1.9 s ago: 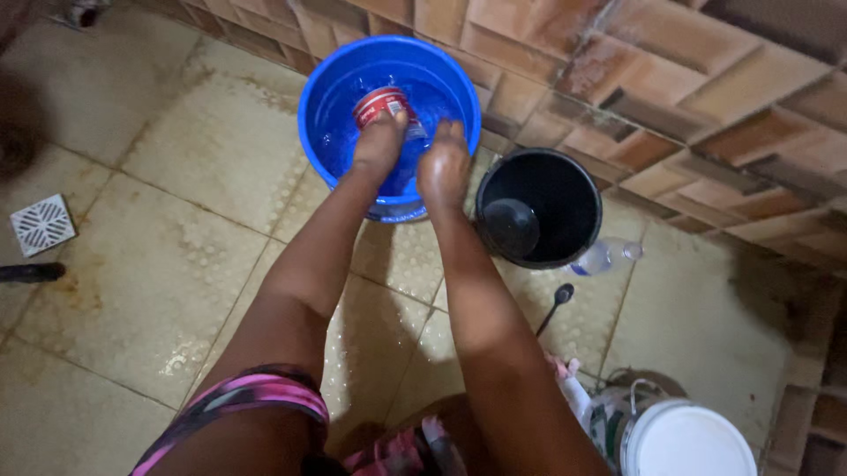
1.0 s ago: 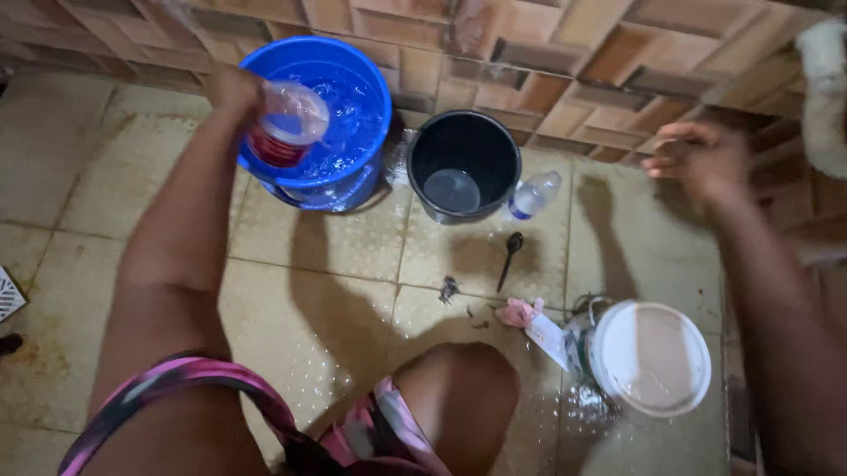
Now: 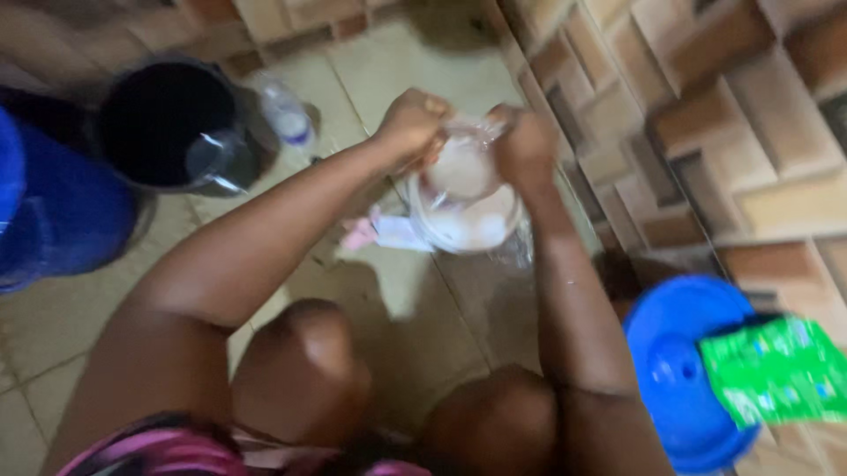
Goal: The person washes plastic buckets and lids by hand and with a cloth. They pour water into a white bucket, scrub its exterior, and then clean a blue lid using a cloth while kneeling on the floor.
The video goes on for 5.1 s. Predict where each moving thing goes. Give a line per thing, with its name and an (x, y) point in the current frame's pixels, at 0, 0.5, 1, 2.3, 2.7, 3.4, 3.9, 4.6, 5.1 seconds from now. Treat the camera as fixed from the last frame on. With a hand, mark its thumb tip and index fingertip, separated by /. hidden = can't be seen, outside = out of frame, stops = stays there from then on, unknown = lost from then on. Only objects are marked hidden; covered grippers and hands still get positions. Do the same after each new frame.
clear plastic tub with red label: (463, 161) (586, 156) (552, 166) (564, 118) (549, 98) (544, 167) (534, 223) (540, 217) (540, 217)
white lidded paint bucket with green label: (463, 212) (463, 212) (463, 212) (458, 189) (456, 175) (399, 139) (394, 120) (395, 120) (421, 150)
small pink cloth: (359, 233) (359, 233) (359, 233) (359, 233) (359, 233) (359, 233) (359, 233) (343, 221) (435, 142)
left hand: (439, 125)/(454, 121) (506, 197)/(513, 169) (509, 211)/(515, 189) (481, 182)/(484, 137) (486, 167)/(477, 147) (433, 117)/(430, 96) (410, 109)/(411, 95) (408, 136)/(408, 91) (415, 155)/(413, 110)
right hand: (509, 128)/(493, 114) (626, 126)/(628, 119) (561, 132)/(568, 125) (555, 88)/(553, 72) (505, 96)/(502, 88) (557, 140)/(579, 123) (550, 197)/(568, 180) (345, 232)/(340, 232) (428, 156)/(437, 137)

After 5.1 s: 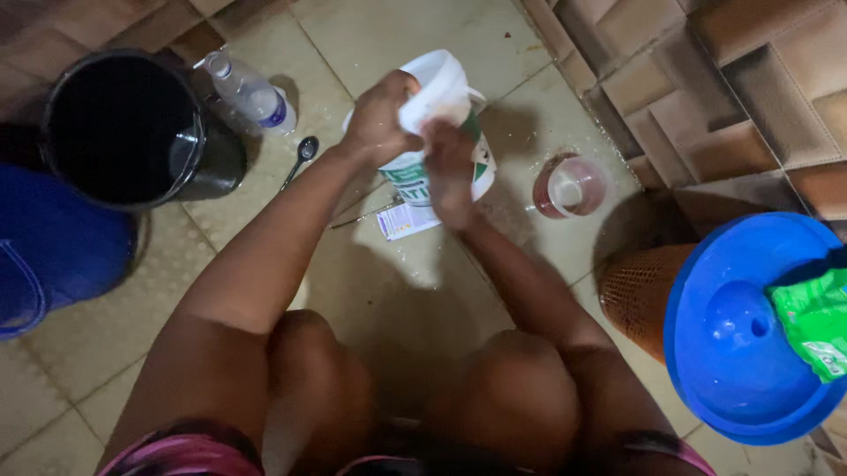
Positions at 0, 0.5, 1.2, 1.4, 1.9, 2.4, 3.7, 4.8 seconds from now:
white lidded paint bucket with green label: (430, 132) (416, 121) (415, 132) (420, 135) (419, 131) (421, 128) (424, 135) (433, 134)
small pink cloth: (443, 122) (451, 105) (419, 110) (419, 114) (457, 85) (438, 90) (435, 89) (460, 102)
left hand: (422, 142)/(412, 93) (400, 153)/(402, 71) (405, 143)/(407, 96) (405, 147)/(412, 102) (403, 139)/(399, 95) (404, 140)/(400, 99) (409, 148)/(402, 110) (383, 152)/(385, 116)
right hand: (437, 140)/(443, 117) (447, 118)/(450, 101) (414, 125)/(414, 126) (421, 114)/(426, 117) (451, 97)/(452, 78) (437, 93)/(438, 85) (428, 94)/(430, 90) (458, 110)/(454, 102)

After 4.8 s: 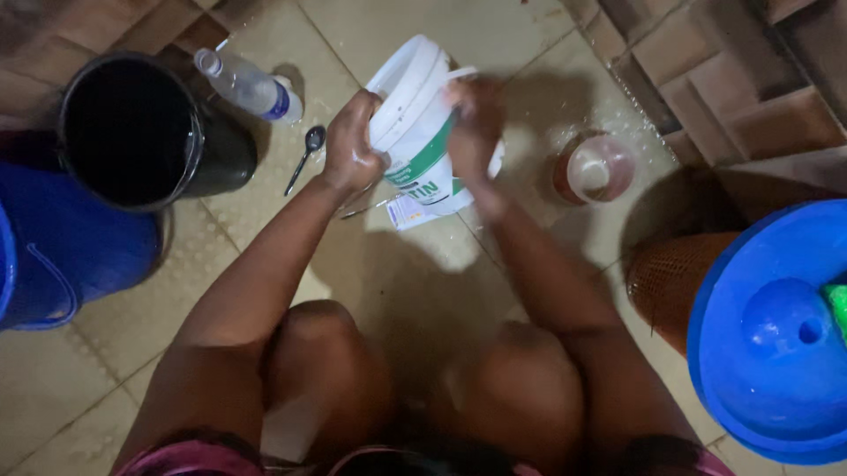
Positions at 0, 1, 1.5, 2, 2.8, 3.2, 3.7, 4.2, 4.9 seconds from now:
white lidded paint bucket with green label: (430, 130) (400, 154) (397, 158) (411, 132) (374, 115) (437, 129) (431, 136) (429, 140) (440, 134)
small pink cloth: (454, 95) (389, 154) (424, 111) (386, 188) (473, 133) (406, 124) (470, 102) (447, 109) (426, 156)
left hand: (379, 151)/(378, 114) (375, 103)/(350, 103) (363, 106)/(351, 119) (368, 109)/(359, 112) (411, 144)/(390, 86) (402, 134)/(379, 98) (386, 148)/(375, 112) (393, 155)/(382, 108) (397, 161)/(382, 100)
right hand: (456, 101)/(450, 93) (406, 163)/(389, 153) (427, 128)/(424, 117) (380, 195)/(382, 188) (482, 103)/(482, 90) (408, 138)/(409, 120) (430, 146)/(438, 116) (428, 120)/(436, 109) (405, 173)/(400, 165)

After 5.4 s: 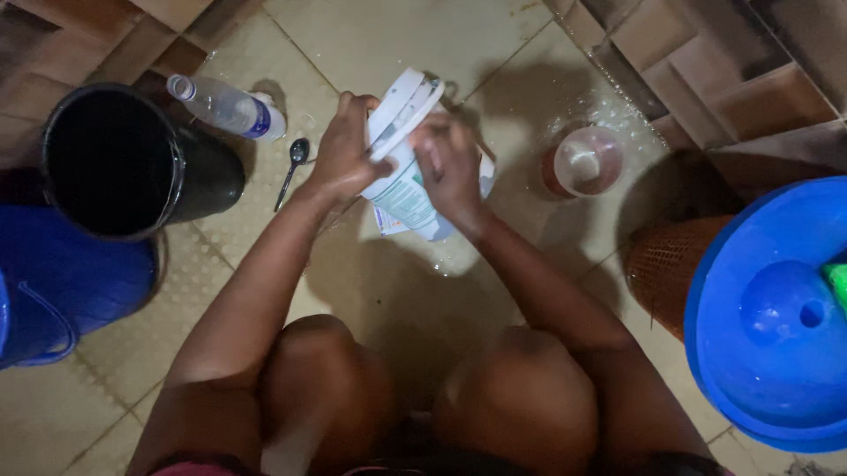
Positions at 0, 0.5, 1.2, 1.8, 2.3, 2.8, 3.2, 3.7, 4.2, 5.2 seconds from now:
white lidded paint bucket with green label: (421, 156) (417, 155) (414, 152) (418, 141) (416, 147) (412, 165) (401, 173) (402, 176) (409, 171) (402, 169)
small pink cloth: (423, 132) (407, 145) (447, 125) (441, 185) (399, 212) (435, 136) (410, 145) (427, 123) (418, 139) (458, 150)
left hand: (384, 165)/(374, 109) (373, 151)/(362, 118) (379, 160)/(365, 127) (420, 142)/(357, 100) (403, 109)/(365, 113) (409, 144)/(379, 126) (406, 116)/(379, 121) (401, 126)/(377, 131) (398, 116)/(372, 138) (415, 151)/(369, 109)
right hand: (422, 144)/(421, 139) (407, 150)/(409, 140) (447, 135)/(446, 131) (392, 198)/(389, 183) (390, 220)/(391, 204) (429, 147)/(438, 133) (412, 156)/(406, 148) (427, 139)/(431, 133) (417, 136)/(423, 127) (451, 140)/(454, 138)

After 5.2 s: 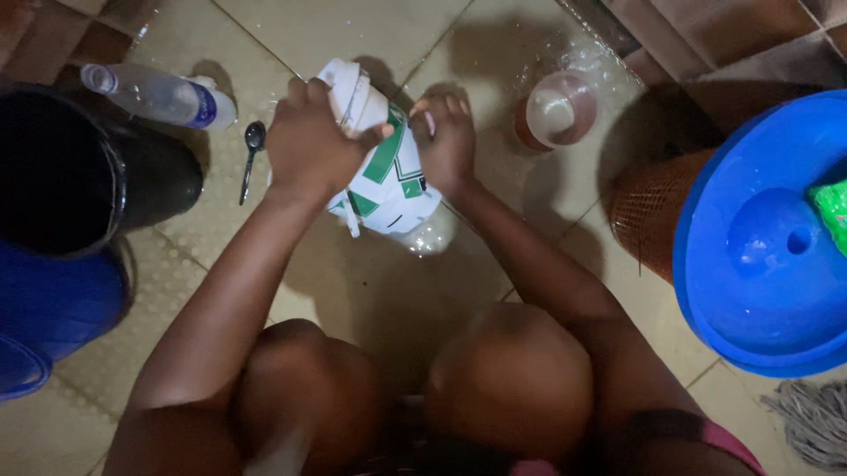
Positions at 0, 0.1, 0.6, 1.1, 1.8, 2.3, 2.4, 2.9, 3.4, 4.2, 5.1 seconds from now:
white lidded paint bucket with green label: (371, 152) (367, 154) (383, 116) (391, 126) (398, 123) (391, 125) (390, 128) (405, 143) (385, 119) (397, 130) (378, 128)
small pink cloth: (427, 123) (421, 130) (444, 116) (419, 91) (395, 76) (448, 127) (437, 117) (448, 116) (414, 79) (444, 116) (470, 79)
left hand: (381, 131)/(323, 92) (384, 123)/(331, 89) (403, 147)/(360, 102) (377, 91)/(343, 95) (371, 101)/(339, 104) (376, 115)/(342, 119) (377, 112)/(343, 121) (396, 155)/(364, 117) (394, 142)/(346, 110) (379, 178)/(339, 142) (341, 124)/(315, 117)
right hand: (419, 113)/(422, 110) (412, 124)/(415, 118) (431, 101)/(437, 94) (414, 92)/(412, 73) (383, 127)/(396, 84) (450, 101)/(446, 97) (440, 117)/(426, 124) (450, 97)/(444, 94) (405, 121)/(405, 82) (412, 69)/(402, 62) (449, 72)/(453, 72)

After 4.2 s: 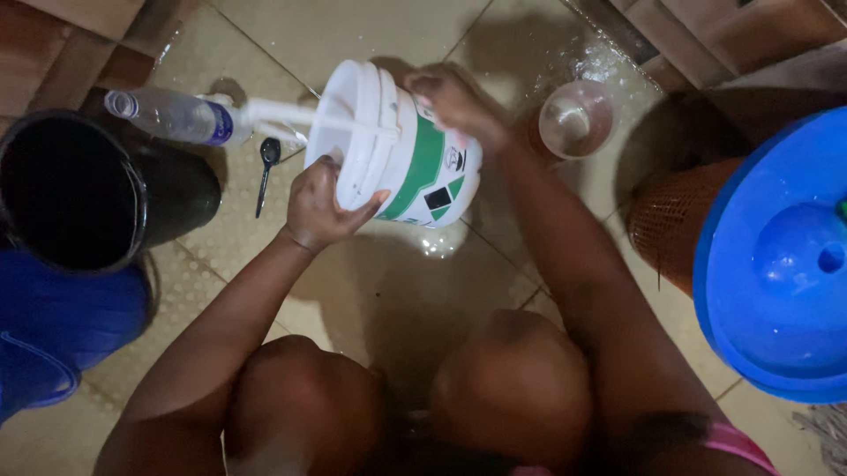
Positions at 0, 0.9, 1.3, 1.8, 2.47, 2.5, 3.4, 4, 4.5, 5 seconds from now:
white lidded paint bucket with green label: (400, 148) (382, 146) (360, 131) (357, 131) (350, 134) (347, 133) (351, 155) (345, 161) (348, 154) (347, 153)
small pink cloth: (447, 128) (472, 90) (442, 139) (429, 84) (429, 99) (428, 101) (392, 156) (383, 171) (370, 115) (327, 92)
left hand: (385, 196)/(343, 164) (345, 145)/(320, 140) (324, 122)/(295, 118) (326, 131)/(294, 119) (316, 133)/(286, 122) (315, 132)/(285, 123) (304, 124)/(282, 135) (300, 117)/(277, 130) (306, 124)/(278, 126) (310, 122)/(282, 127)
right hand: (413, 86)/(403, 78) (450, 85)/(454, 85) (440, 150)/(434, 152) (439, 81)/(428, 82) (418, 91)/(418, 98) (420, 100)/(420, 106) (388, 172)/(386, 156) (373, 149)/(402, 151) (342, 76)/(357, 70) (335, 120)/(327, 91)

